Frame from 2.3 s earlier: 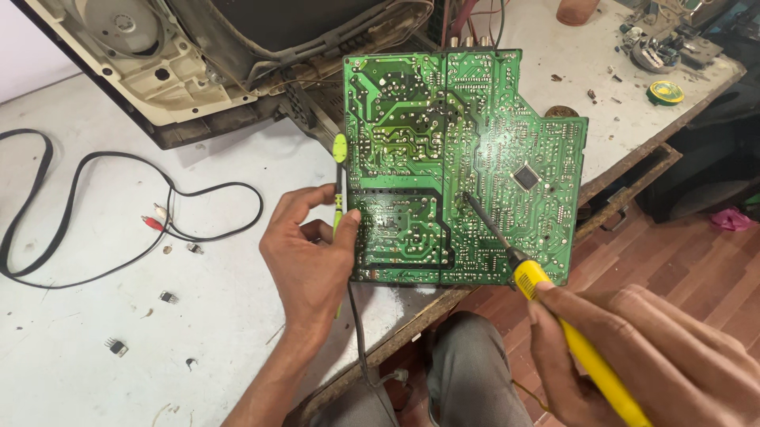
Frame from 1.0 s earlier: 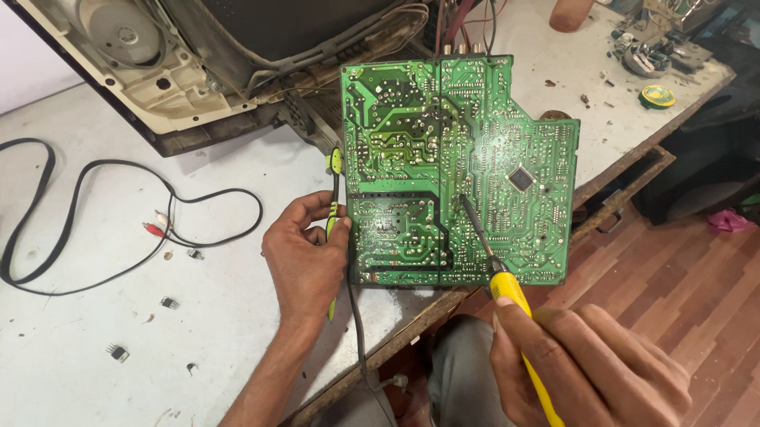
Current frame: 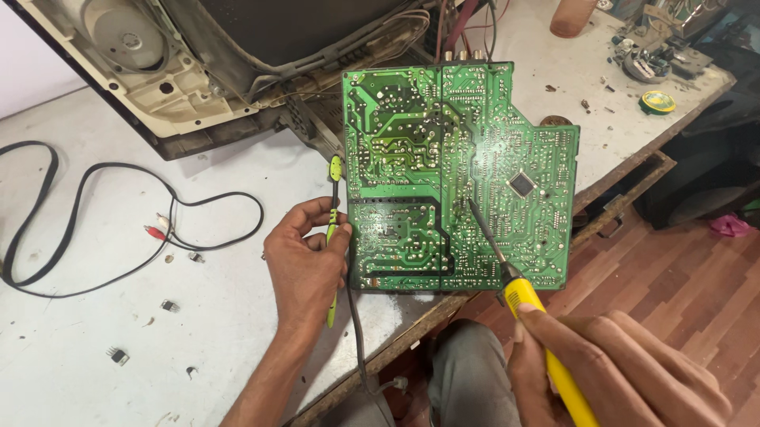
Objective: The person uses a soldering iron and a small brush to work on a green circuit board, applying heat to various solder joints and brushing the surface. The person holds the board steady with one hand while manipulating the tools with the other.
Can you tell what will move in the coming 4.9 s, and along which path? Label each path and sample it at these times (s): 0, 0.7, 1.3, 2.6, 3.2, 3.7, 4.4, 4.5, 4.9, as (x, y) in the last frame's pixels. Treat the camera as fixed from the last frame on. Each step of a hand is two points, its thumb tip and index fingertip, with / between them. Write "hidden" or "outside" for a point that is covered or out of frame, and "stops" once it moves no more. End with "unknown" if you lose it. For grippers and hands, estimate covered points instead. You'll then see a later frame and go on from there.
yellow soldering iron: (527, 306) (510, 308) (508, 309) (557, 295) (586, 275) (591, 279) stops
green and black toothbrush: (332, 231) (333, 233) (334, 233) (334, 234) (332, 219) (403, 218) (392, 228) (397, 233) (400, 211)
left hand: (347, 228)/(338, 207) (348, 228)/(346, 212) (348, 228)/(350, 210) (348, 227)/(348, 209) (349, 217)/(335, 187) (415, 223)/(404, 206) (410, 238)/(405, 224) (412, 244)/(414, 219) (395, 245)/(398, 207)
right hand: (531, 322)/(539, 301) (517, 322)/(511, 299) (514, 327)/(508, 309) (564, 286)/(564, 269) (592, 265)/(588, 252) stops

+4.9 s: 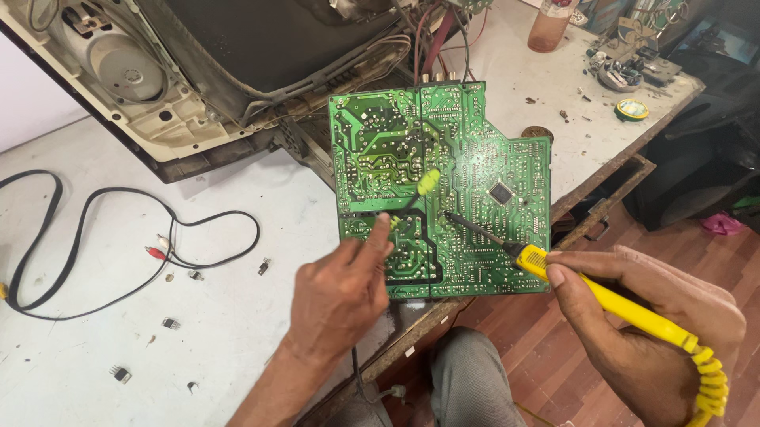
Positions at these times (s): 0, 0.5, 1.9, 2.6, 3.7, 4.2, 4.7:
yellow soldering iron: (565, 279) (621, 266) (572, 277) (572, 275) (624, 267) (577, 283) (573, 281)
green and black toothbrush: (389, 223) (391, 237) (393, 243) (394, 242) (428, 274) (390, 241) (392, 243)
left hand: (386, 255)/(387, 219) (388, 291)/(398, 236) (389, 264)/(392, 234) (390, 263)/(394, 234) (397, 305)/(422, 264) (383, 263)/(388, 233) (385, 265)/(390, 236)
right hand: (560, 265)/(564, 257) (644, 268)/(635, 253) (569, 266)/(573, 255) (571, 266)/(569, 251) (654, 267)/(645, 256) (586, 276)/(585, 262) (577, 272)/(578, 260)

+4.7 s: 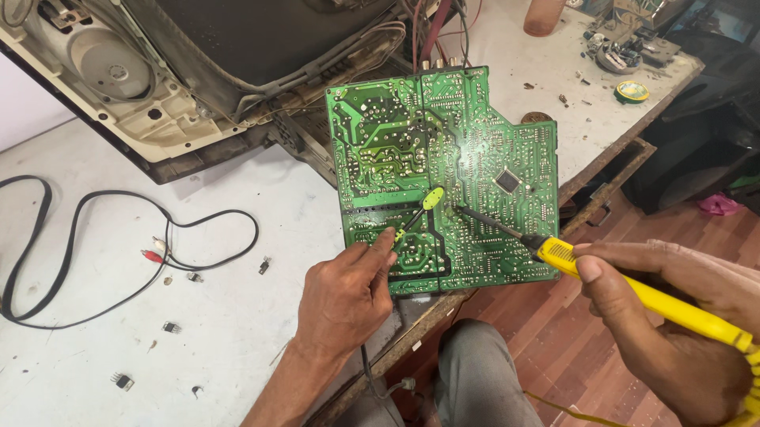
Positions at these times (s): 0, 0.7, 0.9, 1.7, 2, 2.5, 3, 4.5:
yellow soldering iron: (584, 269) (583, 269) (567, 272) (542, 286) (531, 295) (509, 302) (508, 302) (544, 303)
green and black toothbrush: (397, 237) (397, 237) (398, 237) (398, 238) (398, 238) (393, 240) (395, 243) (323, 225)
left hand: (390, 260)/(395, 230) (390, 260)/(396, 231) (390, 263)/(396, 231) (390, 262)/(396, 232) (390, 262)/(396, 232) (384, 263)/(390, 233) (376, 274)/(386, 234) (342, 227)/(335, 203)
right hand: (588, 259)/(588, 247) (582, 256)/(584, 244) (573, 266)/(574, 250) (550, 289)/(555, 269) (533, 294)/(543, 277) (509, 301)/(519, 286) (513, 301)/(523, 278) (549, 315)/(556, 304)

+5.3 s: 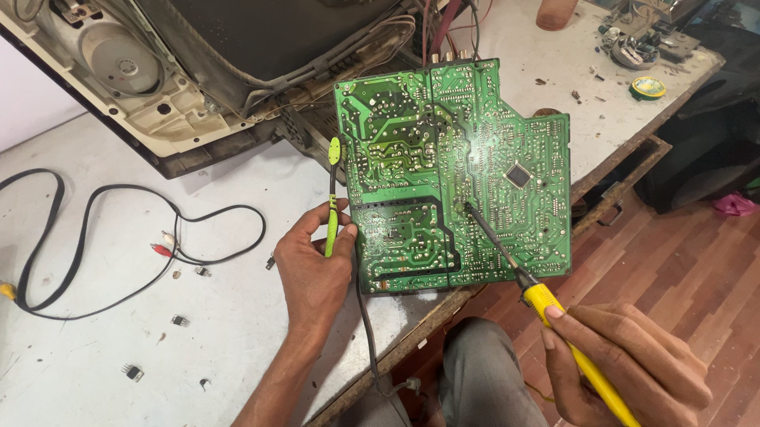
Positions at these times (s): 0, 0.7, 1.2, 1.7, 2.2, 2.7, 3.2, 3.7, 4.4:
green circuit board: (452, 179) (454, 179) (453, 179) (452, 182) (452, 182) (453, 192) (458, 201) (449, 195) (448, 191)
yellow soldering iron: (547, 308) (549, 305) (551, 297) (568, 304) (582, 279) (518, 241) (540, 252) (549, 253) (555, 253)
green and black toothbrush: (332, 223) (333, 221) (332, 222) (317, 219) (308, 220) (306, 236) stops
left hand: (351, 229)/(348, 206) (353, 227)/(350, 203) (352, 229)/(350, 204) (337, 217)/(330, 194) (315, 226)/(305, 196) (429, 355)/(447, 341) (493, 325)/(499, 308) (421, 242)/(430, 233) (415, 228)/(439, 219)
right hand: (551, 313)/(555, 306) (555, 313)/(558, 303) (560, 313)/(564, 298) (577, 311)/(585, 300) (546, 303)/(550, 289) (492, 282)/(500, 261) (504, 308)/(517, 278) (498, 312)/(523, 283) (498, 309)/(527, 284)

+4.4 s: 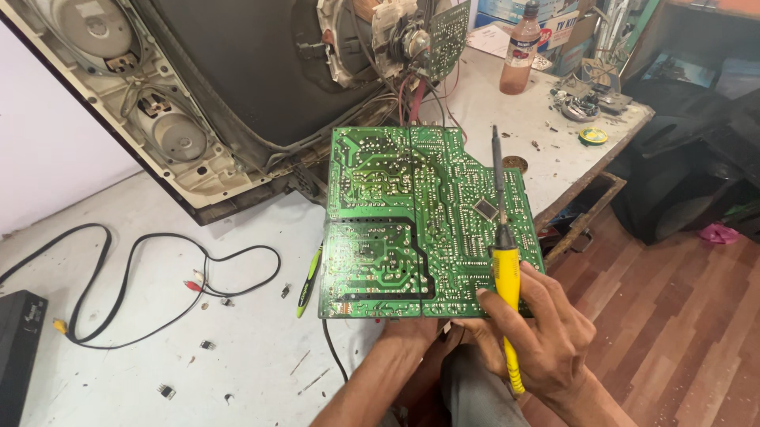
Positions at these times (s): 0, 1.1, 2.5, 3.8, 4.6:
green circuit board: (426, 223) (441, 169) (421, 219) (418, 234) (417, 232)
yellow soldering iron: (506, 263) (587, 149) (494, 265) (483, 296) (537, 270)
left hand: (406, 258)/(426, 250) (443, 233)/(428, 205) (422, 232)/(443, 216) unknown
right hand: (469, 313)/(486, 288) (503, 226)/(561, 192) (460, 315)/(474, 295) (450, 340)/(469, 318) (463, 338)/(520, 273)

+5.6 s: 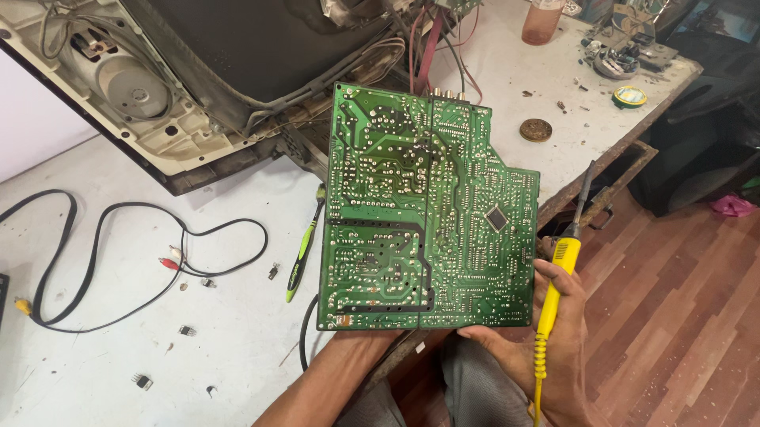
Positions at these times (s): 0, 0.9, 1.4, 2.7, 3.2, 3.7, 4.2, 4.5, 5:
yellow soldering iron: (562, 266) (557, 266) (556, 262) (599, 296) (599, 288) (598, 273) (601, 245) (600, 247) (601, 277)
right hand: (465, 327)/(541, 261) (461, 331)/(537, 260) (469, 332)/(538, 261) (649, 293)/(595, 278) (646, 281)/(592, 267) (642, 265)/(595, 254) (639, 230)/(597, 222) (634, 235)/(594, 224) (635, 267)/(600, 244)

